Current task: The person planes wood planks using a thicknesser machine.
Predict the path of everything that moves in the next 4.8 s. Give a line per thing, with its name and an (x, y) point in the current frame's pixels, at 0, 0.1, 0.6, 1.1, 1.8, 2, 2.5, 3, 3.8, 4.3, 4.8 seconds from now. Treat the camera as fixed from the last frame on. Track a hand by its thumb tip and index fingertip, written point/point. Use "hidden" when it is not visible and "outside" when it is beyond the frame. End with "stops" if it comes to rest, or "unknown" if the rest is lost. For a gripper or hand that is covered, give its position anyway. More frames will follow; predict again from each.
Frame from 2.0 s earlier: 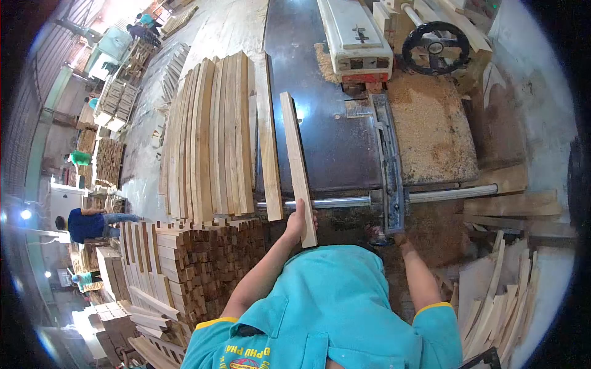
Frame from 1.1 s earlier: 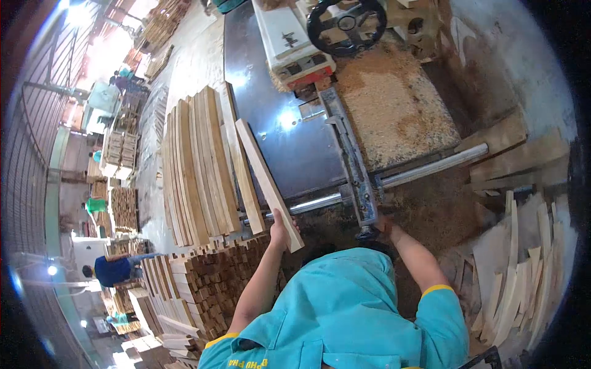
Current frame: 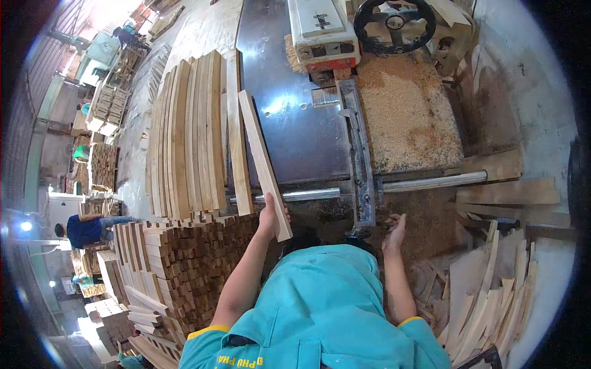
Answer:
blue metal guide fence: (358, 150) (358, 150) (358, 150) (358, 151) (385, 143) (385, 143) (387, 148) (387, 148) (387, 148) (384, 148) (378, 156)
right hand: (404, 213)/(391, 214) (404, 212)/(392, 212) (374, 221)/(366, 218) (357, 204)/(371, 184) (379, 203)/(387, 182) (378, 205)/(385, 188) (329, 233)/(330, 220) (333, 236)/(330, 224) (380, 203)/(378, 193) (390, 190)/(392, 161) (389, 194)/(386, 166)

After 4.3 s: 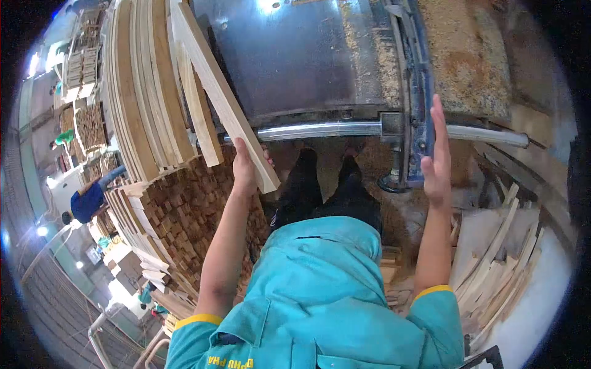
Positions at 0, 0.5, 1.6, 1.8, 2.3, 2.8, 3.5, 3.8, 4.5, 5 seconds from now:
blue metal guide fence: (416, 74) (404, 85) (389, 88) (388, 90) (390, 97) (394, 101) (391, 99) (390, 97) (383, 63) (383, 63)
right hand: (425, 161)/(431, 104) (422, 166)/(419, 108) (431, 164)/(415, 103) (451, 160)/(442, 97) (423, 168)/(435, 93) (458, 176)/(469, 100) (438, 156)/(441, 84) (439, 150)/(450, 83) (492, 161)/(484, 98) (497, 154)/(489, 91)

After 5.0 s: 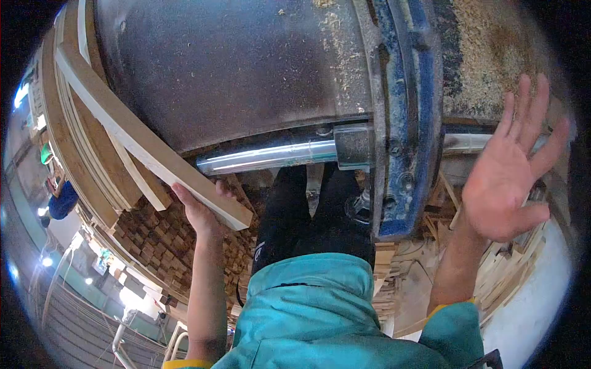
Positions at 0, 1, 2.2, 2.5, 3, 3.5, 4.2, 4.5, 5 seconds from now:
pale wooden plank: (142, 143) (136, 130) (136, 130) (122, 143) (124, 145) (125, 159) (65, 246) (64, 228) (124, 151)
left hand: (169, 186)/(204, 178) (169, 184)/(209, 178) (225, 232)/(178, 189) (227, 252)/(173, 203) (230, 250)/(170, 211) (212, 261)/(167, 204) (112, 282)/(125, 281) (120, 268)/(115, 271) (203, 254)/(175, 203)
right hand: (548, 220)/(563, 124) (444, 125)/(423, 117) (482, 212)/(468, 201) (379, 199)/(420, 180) (375, 196)/(411, 173) (377, 203)/(412, 183) (381, 211)/(416, 189) (383, 215)/(416, 194) (385, 217)/(418, 195)

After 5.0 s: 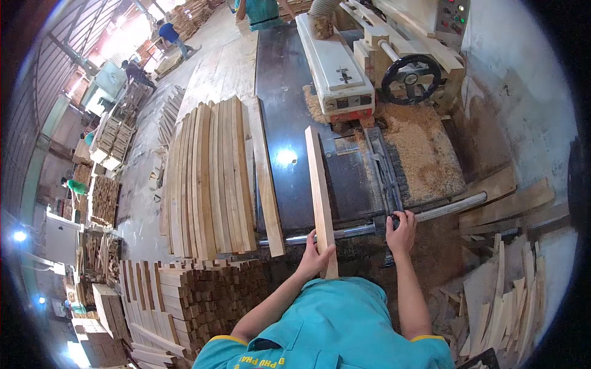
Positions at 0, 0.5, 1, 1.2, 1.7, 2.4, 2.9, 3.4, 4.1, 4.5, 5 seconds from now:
pale wooden plank: (320, 199) (332, 201) (319, 200) (316, 202) (304, 202) (297, 222) (343, 193) (377, 195) (377, 197) (377, 192) (376, 188)
left hand: (332, 245)/(318, 231) (347, 251)/(331, 229) (325, 255)/(310, 234) (324, 259)/(309, 239) (328, 256)/(309, 244) (320, 311)/(316, 293) (352, 249)/(339, 232) (387, 250)/(376, 228) (388, 278)/(377, 236) (386, 269)/(379, 232) (385, 264)/(378, 226)

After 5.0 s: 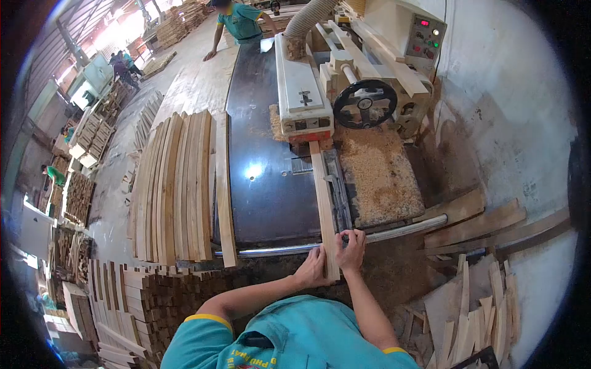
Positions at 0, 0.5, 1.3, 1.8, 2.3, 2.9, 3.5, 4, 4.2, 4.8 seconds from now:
pale wooden plank: (324, 208) (322, 214) (263, 233) (258, 217) (259, 223) (253, 224) (264, 228) (263, 233) stops
steel vernier caliper: (334, 192) (334, 192) (334, 192) (334, 192) (334, 192) (346, 209) (294, 240) (285, 237) (282, 235) (278, 238)
left hand: (332, 281)/(324, 245) (330, 276)/(319, 251) (269, 289)/(278, 288) (273, 262)/(265, 254) (270, 268)/(267, 260) (265, 271)/(260, 261) (271, 275)/(264, 264) stops
right hand: (337, 235)/(345, 235) (337, 237)/(345, 236) (340, 237)/(345, 237) (340, 238)/(346, 237) (339, 212)/(345, 205) (356, 227)/(355, 218) (294, 242)/(305, 232) (284, 241)/(287, 232) (289, 239)/(290, 227) (287, 242)/(283, 232)

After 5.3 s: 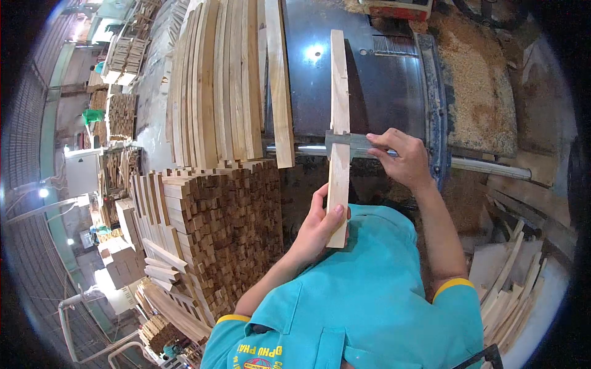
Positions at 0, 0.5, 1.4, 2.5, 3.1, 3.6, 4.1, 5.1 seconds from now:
pale wooden plank: (341, 135) (342, 129) (347, 111) (343, 110) (344, 114) (344, 109) (341, 106) (335, 102)
steel vernier caliper: (356, 142) (439, 124) (432, 108) stops
large black handwheel: (489, 4) (489, 4) outside outside (479, 1) (502, 1) outside outside
left hand: (341, 203)/(336, 184) (345, 202)/(333, 183) (352, 195)/(330, 167) (349, 196)/(331, 174) (360, 193)/(349, 172) (350, 194)/(337, 179) (373, 186)/(361, 169) (337, 166)/(330, 149)
right hand: (373, 151)/(373, 137) (437, 139)/(434, 150) unknown

